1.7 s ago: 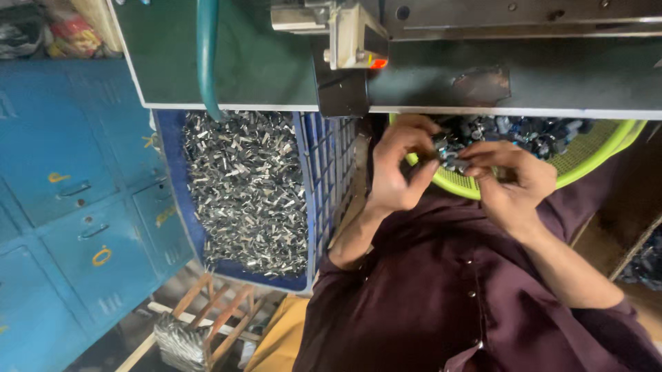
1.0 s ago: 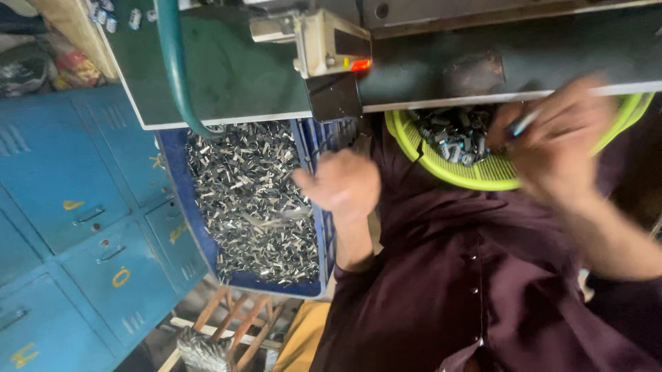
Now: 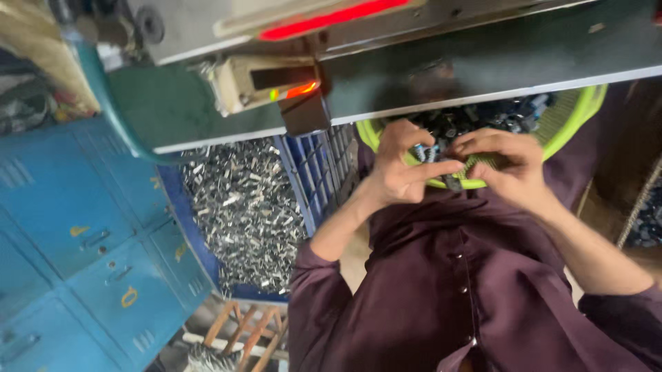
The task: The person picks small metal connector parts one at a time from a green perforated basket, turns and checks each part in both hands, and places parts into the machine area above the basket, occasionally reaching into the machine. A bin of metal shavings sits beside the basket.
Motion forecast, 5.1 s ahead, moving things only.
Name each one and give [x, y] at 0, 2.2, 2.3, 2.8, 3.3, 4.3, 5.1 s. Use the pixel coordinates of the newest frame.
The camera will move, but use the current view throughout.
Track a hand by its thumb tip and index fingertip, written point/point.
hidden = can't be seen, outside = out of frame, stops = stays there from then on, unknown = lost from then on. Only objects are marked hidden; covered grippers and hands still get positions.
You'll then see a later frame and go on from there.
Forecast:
small cylindrical connector part: hidden hidden hidden hidden [455, 159] [465, 146] hidden
left hand: [436, 168]/[457, 161] [407, 143]/[409, 143] [372, 155]/[376, 152] [436, 163]/[431, 149] [455, 164]/[446, 154] [395, 215]/[392, 206] [433, 350]/[465, 305]
right hand: [464, 165]/[463, 146] [500, 38]/[498, 32] [492, 67]/[489, 61] [466, 135]/[467, 123] [454, 161]/[464, 154] [471, 142]/[476, 140] unknown

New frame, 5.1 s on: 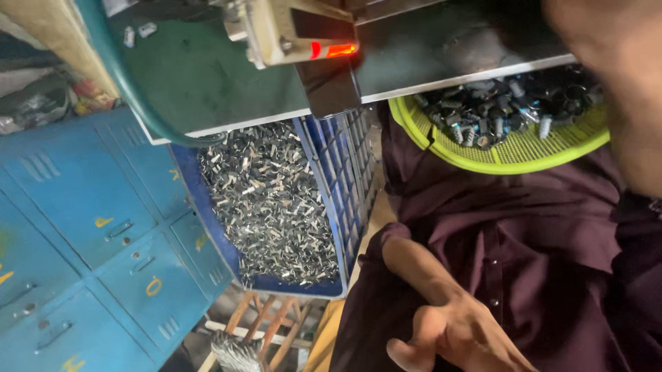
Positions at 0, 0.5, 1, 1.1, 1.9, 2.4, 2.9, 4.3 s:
small cylindrical connector part: hidden hidden hidden [485, 144] [504, 126] hidden hidden hidden
left hand: [495, 356]/[534, 305] [610, 332]/[580, 296] [536, 327]/[525, 316] [505, 210]/[497, 194] [476, 170]/[487, 162] [422, 166]/[441, 169] [457, 154]/[458, 156] [482, 94]/[487, 89]

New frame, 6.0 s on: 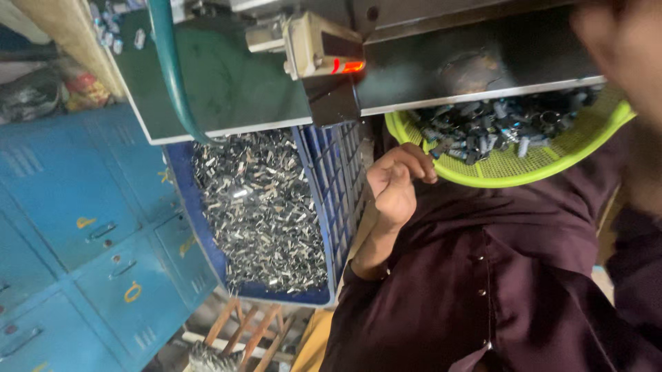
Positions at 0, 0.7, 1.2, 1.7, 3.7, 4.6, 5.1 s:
left hand: [399, 169]/[421, 172] [467, 156]/[463, 142] [445, 160]/[448, 150] [477, 149]/[468, 141] [405, 158]/[424, 158] [459, 159]/[454, 146] [462, 160]/[471, 140]
right hand: [575, 2]/outside [493, 147]/[519, 135] [535, 36]/[539, 26] [538, 22]/[522, 16] [533, 46]/[546, 14] [479, 146]/[510, 134] unknown

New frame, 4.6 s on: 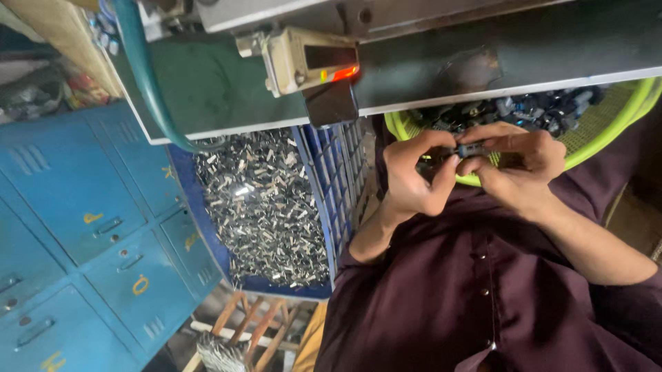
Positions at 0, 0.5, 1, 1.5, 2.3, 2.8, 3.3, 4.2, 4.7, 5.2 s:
left hand: [458, 159]/[453, 146] [463, 158]/[472, 138] [499, 145]/[483, 141] [479, 163]/[478, 148] [448, 173]/[471, 159] [475, 164]/[480, 149] [509, 101]/[492, 107] [469, 167]/[488, 152] [476, 170]/[475, 151] [502, 136]/[501, 134]

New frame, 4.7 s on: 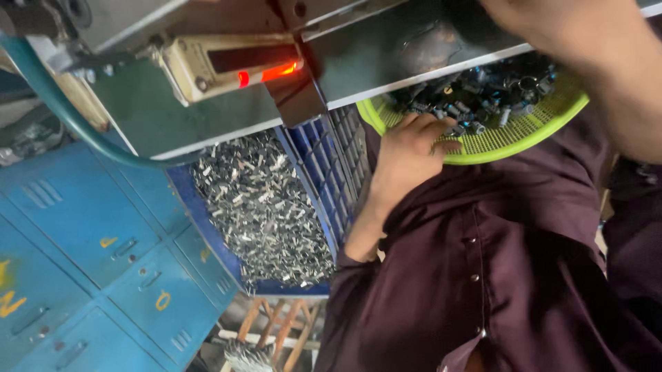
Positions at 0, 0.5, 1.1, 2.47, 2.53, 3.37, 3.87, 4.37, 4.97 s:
left hand: [457, 146]/[454, 127] [483, 108]/[483, 106] [444, 138]/[448, 110] [500, 101]/[501, 95] [497, 104]/[498, 100] [444, 141]/[452, 131] [451, 147]/[453, 139] [445, 138]/[451, 132] [459, 134]/[453, 123]

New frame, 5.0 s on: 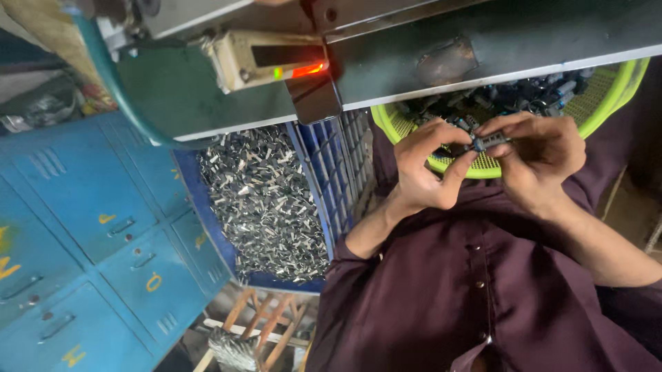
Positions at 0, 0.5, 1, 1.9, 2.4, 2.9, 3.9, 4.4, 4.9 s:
small cylindrical connector part: [490, 141] [539, 40] hidden hidden hidden hidden hidden hidden hidden
left hand: [469, 150]/[464, 140] [425, 141]/[425, 133] [392, 158]/[413, 159] [382, 185]/[383, 181] [468, 144]/[466, 134] [458, 179]/[460, 157] [463, 152]/[457, 144] [417, 145]/[430, 146] [412, 153]/[426, 156]
right hand: [498, 140]/[521, 130] [519, 41]/[519, 36] [507, 15]/[511, 3] [462, 125]/[476, 115] unknown

